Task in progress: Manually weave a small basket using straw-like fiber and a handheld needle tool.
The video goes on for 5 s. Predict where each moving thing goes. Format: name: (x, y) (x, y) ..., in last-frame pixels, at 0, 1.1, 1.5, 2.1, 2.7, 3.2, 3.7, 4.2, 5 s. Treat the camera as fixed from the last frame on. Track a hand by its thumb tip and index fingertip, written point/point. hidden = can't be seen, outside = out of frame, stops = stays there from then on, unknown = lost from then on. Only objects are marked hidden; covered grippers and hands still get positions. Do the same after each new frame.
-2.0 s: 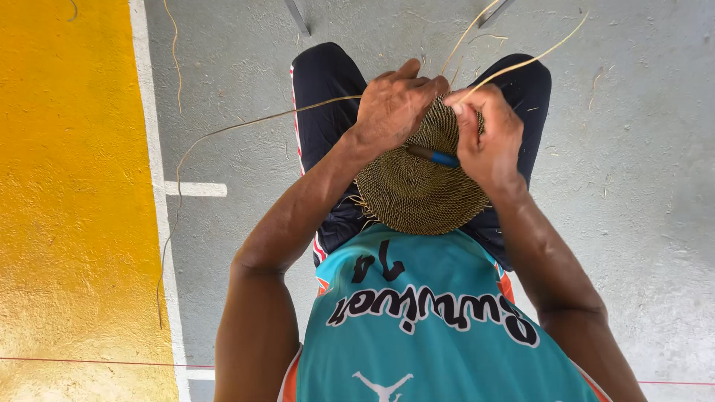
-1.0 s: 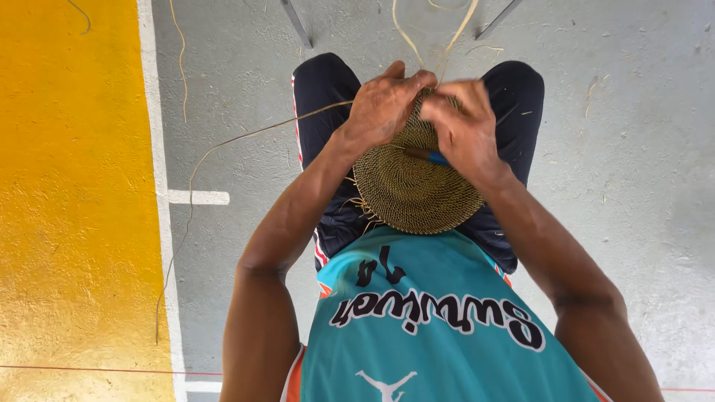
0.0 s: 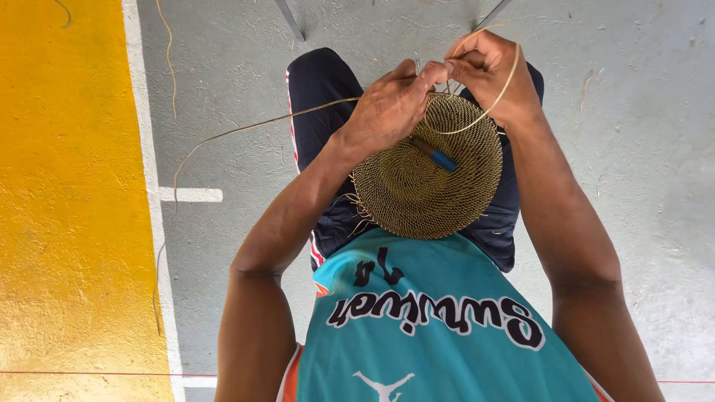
pale straw fiber strand: (500, 95) (486, 76) (483, 87) (486, 77) (478, 67) (438, 148) (517, 140) (527, 136) (521, 127)
left hand: (425, 93)/(442, 70) (429, 92)/(424, 88) (430, 92)/(424, 89) (427, 94)/(426, 85) (423, 102)/(436, 87) (418, 94)/(427, 78) (436, 110)/(450, 90) (421, 119)/(405, 109) (427, 104)/(428, 95)
right hand: (447, 63)/(450, 60) (454, 91)/(462, 76) (454, 95)/(457, 96) (439, 97)/(448, 86) (441, 113)/(442, 106) (417, 185)/(414, 182) (448, 110)/(462, 96) (454, 115)/(465, 114) (436, 121)/(457, 107)

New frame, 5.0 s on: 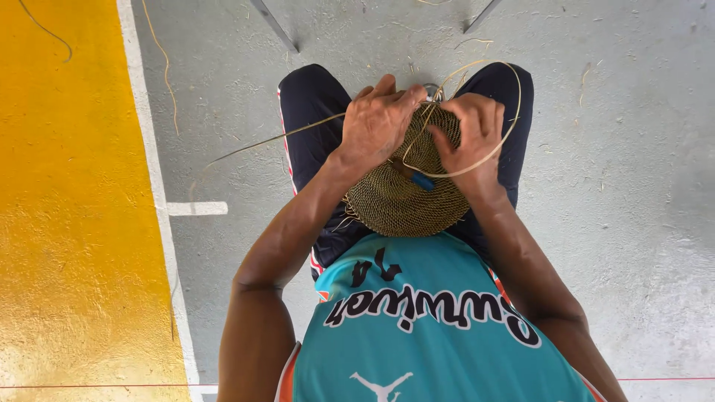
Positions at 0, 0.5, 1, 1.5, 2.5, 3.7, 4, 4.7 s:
pale straw fiber strand: (514, 121) (535, 73) (451, 52) (447, 50) (470, 123) (484, 106) (512, 114) (503, 105)
left hand: (417, 103)/(418, 93) (416, 107)/(428, 95) (421, 101)/(438, 87) (413, 96)/(429, 86) (428, 107)/(439, 91) (425, 104)/(424, 94) stops
right hand: (428, 119)/(447, 103) (458, 73)/(456, 79) (433, 120)/(437, 113) (403, 163)/(399, 163) (440, 77)/(446, 71) (474, 93)/(472, 93) (431, 108)/(440, 102) (446, 114)/(457, 96)

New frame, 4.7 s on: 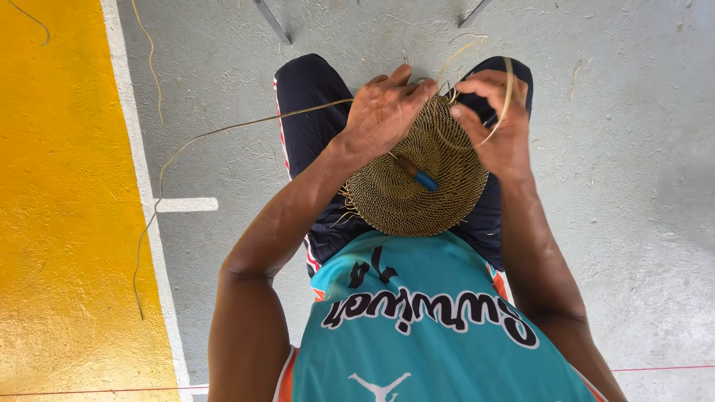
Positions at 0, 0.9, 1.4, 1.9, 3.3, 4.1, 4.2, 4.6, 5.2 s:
pale straw fiber strand: (506, 100) (491, 98) (479, 86) (510, 71) (461, 100) (473, 112) (472, 113) (470, 95) (460, 82)
right hand: (449, 110)/(460, 91) (431, 129)/(429, 123) (469, 108)/(472, 94) (451, 93)/(449, 94) (429, 57)/(428, 51) (434, 83)/(435, 78) (431, 90)/(431, 84) (520, 58)/(518, 47) (478, 87)/(471, 76)

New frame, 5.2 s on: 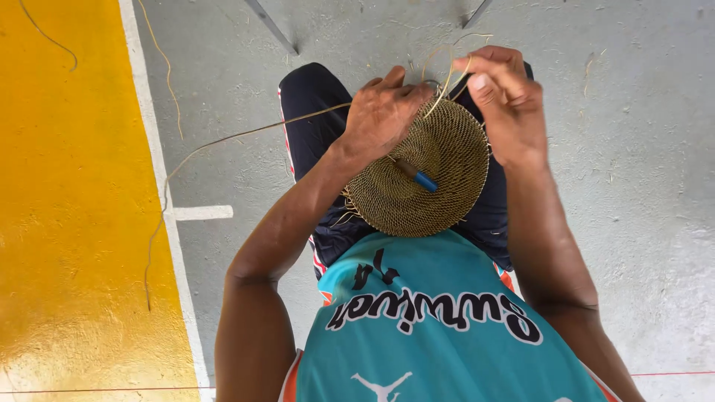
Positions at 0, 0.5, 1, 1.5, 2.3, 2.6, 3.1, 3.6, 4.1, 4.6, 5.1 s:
pale straw fiber strand: (452, 76) (437, 78) (445, 70) (439, 91) (477, 79) (478, 71) (487, 72) (473, 85) (470, 77) (468, 92) (449, 67)
left hand: (418, 101)/(425, 88) (415, 101)/(427, 86) (416, 101)/(433, 85) (421, 106)/(433, 81) (406, 93)/(427, 53) (408, 94)/(424, 51) (410, 91)/(434, 53) (413, 93)/(430, 54) (412, 98)/(412, 88) (412, 102)/(428, 89) (413, 101)/(432, 86)
right hand: (470, 81)/(463, 70) (441, 91)/(443, 86) (446, 101)/(446, 94) (419, 135)/(418, 134) (445, 97)/(455, 100) (420, 104)/(427, 93) (443, 92)/(454, 98) (440, 85)/(444, 84) (442, 102)/(447, 91) (432, 84)/(438, 82) (425, 123)/(425, 116)

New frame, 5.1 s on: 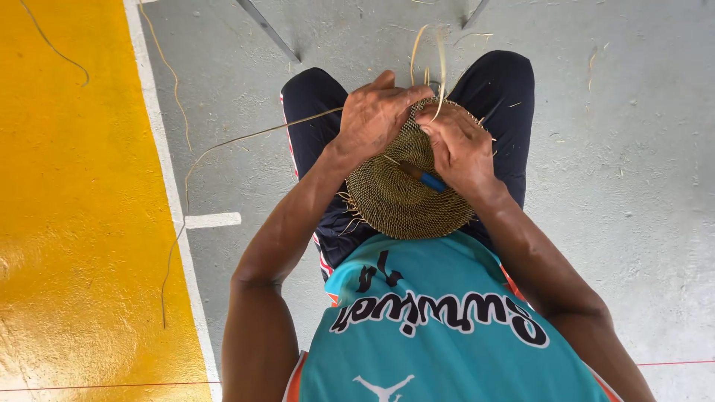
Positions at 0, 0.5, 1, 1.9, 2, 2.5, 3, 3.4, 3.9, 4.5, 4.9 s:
pale straw fiber strand: (442, 69) (427, 143) (510, 112) (527, 111) (521, 109) (519, 106) (461, 39) (442, 36) (405, 151) (452, 109) (461, 107)
left hand: (410, 104)/(427, 89) (407, 100)/(419, 80) (417, 114)/(439, 84) (412, 110)/(388, 98) (410, 109)/(387, 101) (412, 106)/(417, 90) (419, 106)/(424, 94) (412, 106)/(427, 93) (407, 107)/(418, 95) (411, 104)/(417, 87) (410, 105)/(413, 91)
right hand: (422, 125)/(421, 118) (414, 177)/(408, 173) (436, 108)/(443, 98) (442, 107)/(443, 102) (443, 105)/(443, 102) (434, 117)/(443, 94) (437, 94)/(443, 92) (438, 111)/(436, 106) (392, 223)/(393, 226) (426, 83)/(428, 75) (428, 82)/(434, 79)

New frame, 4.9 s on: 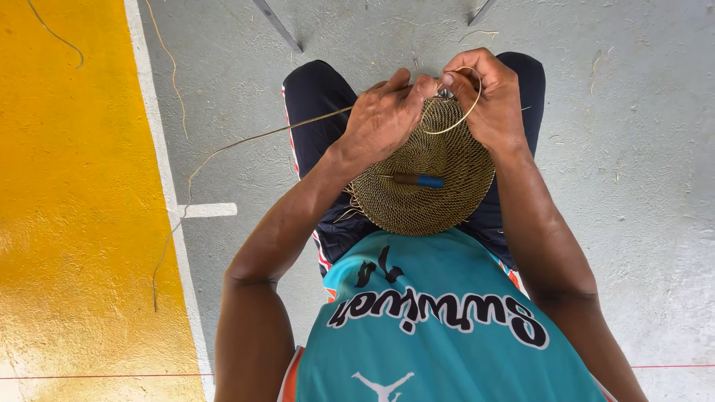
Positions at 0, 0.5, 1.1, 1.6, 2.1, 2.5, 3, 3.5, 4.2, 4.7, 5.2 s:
pale straw fiber strand: (474, 104) (460, 107) (448, 104) (456, 103) (446, 90) (422, 109) (409, 144) (532, 131) (500, 54) (485, 28) (428, 33)
right hand: (442, 75)/(448, 72) (436, 84)/(441, 71) (451, 80)/(468, 43) (445, 91)/(449, 86) (452, 78)/(457, 74) (420, 141)/(417, 148) (401, 202)/(402, 200) (446, 110)/(455, 100) (449, 98)/(453, 97) (450, 105)/(453, 102) (435, 114)/(438, 107)

